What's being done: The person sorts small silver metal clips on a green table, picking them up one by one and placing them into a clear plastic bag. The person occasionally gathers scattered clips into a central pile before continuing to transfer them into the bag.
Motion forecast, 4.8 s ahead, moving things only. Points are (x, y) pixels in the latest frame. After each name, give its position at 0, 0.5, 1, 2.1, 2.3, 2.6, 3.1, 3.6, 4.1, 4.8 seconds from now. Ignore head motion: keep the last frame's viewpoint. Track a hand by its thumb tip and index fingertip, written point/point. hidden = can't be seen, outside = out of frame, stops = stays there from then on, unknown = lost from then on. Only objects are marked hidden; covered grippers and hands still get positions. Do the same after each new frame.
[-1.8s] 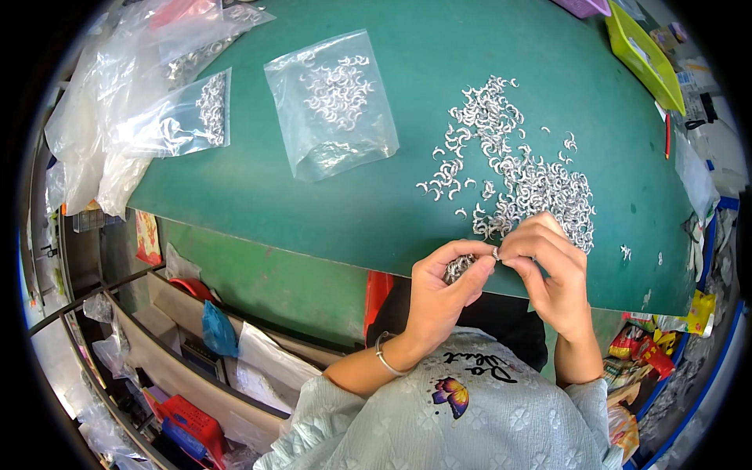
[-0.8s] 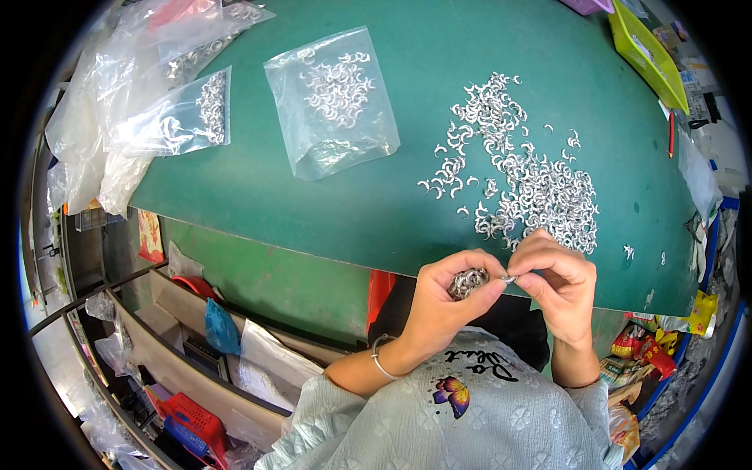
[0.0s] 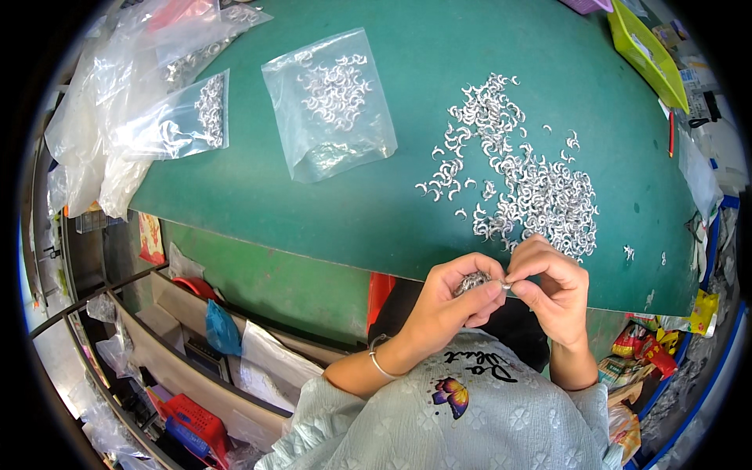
curved silver clip: hidden hidden (517, 215) (503, 274) (506, 282) (504, 276) (504, 279) (504, 280) hidden hidden
curved silver clip: hidden hidden (521, 153) (521, 153) (521, 153) (521, 153) (521, 153) (521, 153) (522, 154) (500, 262)
left hand: (496, 287)/(500, 284) (491, 279)/(496, 288) (475, 253)/(493, 284) (492, 268)/(503, 273) (495, 272)/(503, 273) (495, 279)/(495, 268) (501, 285)/(500, 274) (496, 287)/(495, 279) (495, 283)/(504, 285) (490, 266)/(499, 261)
right hand: (509, 286)/(513, 279) (502, 198)/(504, 174) (522, 219)/(523, 208) (510, 274)/(510, 266) (511, 283)/(514, 268) (504, 284)/(513, 271) (512, 281)/(516, 273) (519, 269)/(522, 262) (523, 159)/(527, 151) (506, 273)/(506, 263)

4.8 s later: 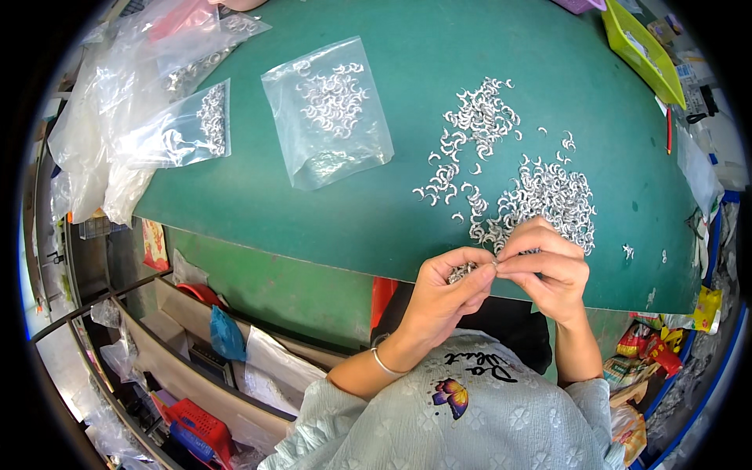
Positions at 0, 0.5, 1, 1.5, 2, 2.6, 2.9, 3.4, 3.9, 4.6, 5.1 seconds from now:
handful of silver clips: (462, 274) (460, 280) (466, 286) (476, 291) (457, 274) (469, 276) (478, 282) (473, 275) (470, 270) (469, 274) (467, 277)
curved silver clip: (495, 263) (503, 270) (505, 280) hidden hidden hidden hidden hidden hidden hidden hidden
curved silver clip: (518, 135) (518, 135) (518, 135) (519, 134) (515, 237) (506, 269) hidden hidden hidden hidden hidden
curved silver clip: (542, 129) (542, 129) (542, 129) (542, 129) (542, 129) (542, 129) (542, 129) (548, 133) (522, 242) (507, 263) (507, 267)
left hand: (486, 268)/(496, 263) (491, 278)/(496, 268) (494, 283)/(496, 278) (487, 285)/(491, 291) (488, 270)/(488, 252) (494, 275)/(498, 273) (488, 275)/(484, 283) (484, 270)/(490, 270) (497, 266)/(498, 254) (499, 270)/(498, 255) (496, 273)/(499, 262)
right hand: (502, 275)/(502, 265) (503, 280)/(511, 258) (500, 288)/(511, 272) (525, 140)/(528, 132) (517, 234)/(513, 223) (506, 272)/(509, 260) (554, 155)/(555, 144) (550, 142)/(547, 132) (522, 245)/(515, 231) (511, 267)/(509, 256) (504, 276)/(509, 265)

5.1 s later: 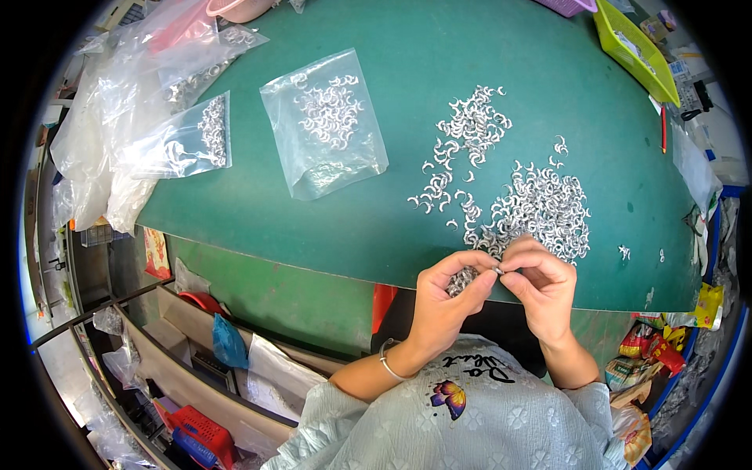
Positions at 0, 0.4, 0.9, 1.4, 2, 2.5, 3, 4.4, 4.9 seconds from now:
handful of silver clips: (462, 281) (462, 282) (452, 269) (459, 276) (466, 288) (465, 288) (450, 272) (468, 277) (464, 275)
small pile of silver clips: (476, 122) (476, 122) (476, 122) (466, 160) hidden hidden hidden hidden hidden
curved silver clip: hidden hidden hidden hidden (490, 154) (490, 154) (501, 220) hidden hidden
curved silver clip: hidden hidden hidden hidden hidden hidden hidden (513, 164) (500, 265)
left hand: (490, 276)/(493, 266) (491, 280)/(493, 268) (476, 267)/(476, 262) (471, 267)/(477, 265) (464, 257)/(487, 277) (464, 256)/(487, 269) (470, 261)/(481, 254) (484, 276)/(489, 277) (490, 267)/(494, 254)
right hand: (498, 280)/(502, 269) (498, 282)/(502, 271) (505, 246)/(513, 215) (470, 181)/(461, 144) (516, 151)/(518, 132) (501, 160)/(502, 147) (503, 224)/(504, 208) (518, 168)/(527, 168) (506, 273)/(508, 263)

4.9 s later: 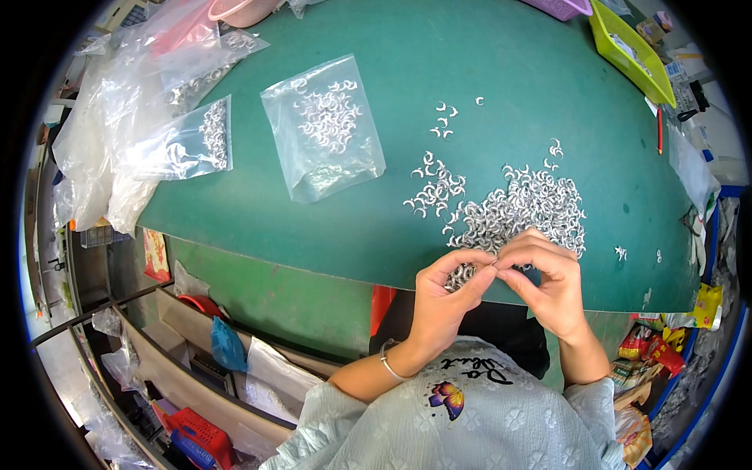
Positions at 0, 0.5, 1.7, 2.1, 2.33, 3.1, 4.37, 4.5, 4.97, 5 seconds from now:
handful of silver clips: (459, 276) (464, 279) (461, 278) (469, 281) (470, 281) (474, 288) (469, 279) (472, 282) (469, 294) (470, 293)
curved silver clip: hidden hidden (521, 242) (503, 274) (500, 274) hidden hidden hidden hidden hidden
curved silver clip: hidden hidden hidden hidden hidden hidden (532, 240) (510, 267) (514, 280) (514, 281)
left hand: (485, 268)/(489, 255) (484, 274)/(488, 274) (485, 273)/(489, 265) (496, 282)/(497, 270) (492, 278)/(496, 274) (485, 266)/(497, 269) (494, 272)/(501, 260) (504, 282)/(503, 260) (501, 288)/(503, 278) (502, 287)/(503, 278)
right hand: (501, 273)/(502, 263) (505, 263)/(503, 259) (523, 243)/(524, 229) (503, 281)/(509, 266) (507, 273)/(511, 262) (560, 218)/(559, 202) (535, 239)/(532, 234) (517, 266)/(519, 254) (513, 283)/(515, 275) (512, 284)/(516, 277)

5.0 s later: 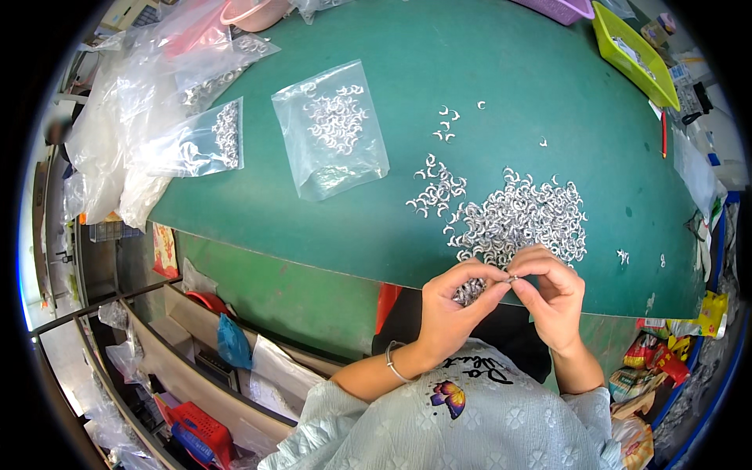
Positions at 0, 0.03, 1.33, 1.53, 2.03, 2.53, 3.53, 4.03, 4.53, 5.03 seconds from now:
handful of silver clips: (469, 291) (469, 291) (474, 281) (473, 284) (475, 281) (464, 271) (453, 277) (456, 277) (463, 285) (440, 268)
curved silver clip: (543, 142) (543, 142) (512, 271) (514, 274) hidden hidden hidden hidden hidden hidden
curved silver clip: (481, 105) (481, 105) (481, 105) (481, 105) (481, 105) (499, 121) (485, 258) (491, 269) hidden hidden
curved silver clip: (456, 115) (456, 115) (456, 115) (456, 115) (456, 115) (456, 115) (456, 115) (456, 115) (456, 115) (474, 233)
left hand: (500, 286)/(502, 276) (501, 286)/(502, 277) (502, 278)/(503, 262) (503, 280)/(502, 271) (486, 272)/(488, 279) (489, 263)/(504, 258) (484, 272)/(480, 249) (479, 271)/(482, 270) (465, 259)/(478, 268) (464, 256)/(473, 243)
right hand: (511, 282)/(514, 274) (511, 283)/(514, 275) (520, 271)/(512, 265) (519, 273)/(514, 270) (508, 130)/(506, 117) (507, 122)/(505, 117) (495, 259)/(491, 247) (496, 255)/(498, 233) (463, 121)/(463, 112) (487, 230)/(477, 224)

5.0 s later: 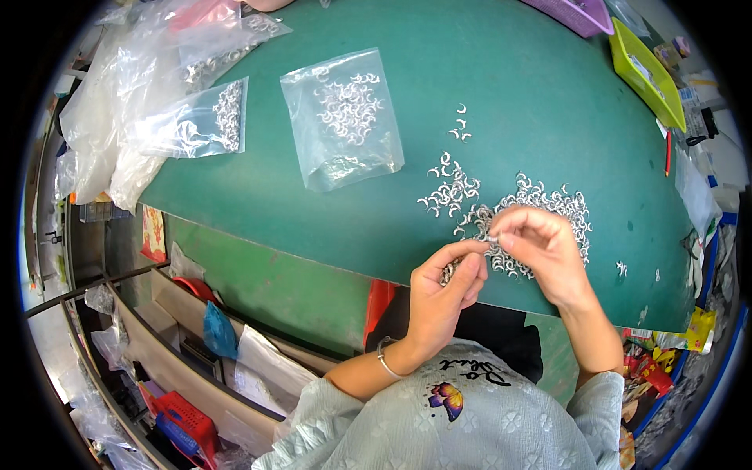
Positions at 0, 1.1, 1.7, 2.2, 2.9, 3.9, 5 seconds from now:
handful of silver clips: (450, 271) (459, 280) (461, 279) (474, 302) (472, 296) (479, 305) (455, 274)
curved silver clip: (466, 136) (466, 134) (503, 257) (516, 291) hidden hidden hidden
curved silver clip: hidden (506, 297) (506, 297) (514, 294) (522, 291) (514, 299) hidden
left hand: (476, 260)/(485, 247) (464, 262)/(472, 262) (486, 273)/(491, 256) (505, 294)/(509, 282) (488, 279)/(499, 283) (506, 305)/(505, 299) (479, 263)/(489, 272)
right hand: (501, 236)/(492, 229) (475, 137)/(474, 132) (514, 248)/(507, 242) (520, 289)/(516, 286) (520, 297)/(524, 288) (516, 303)/(517, 297) (480, 131)/(479, 122)

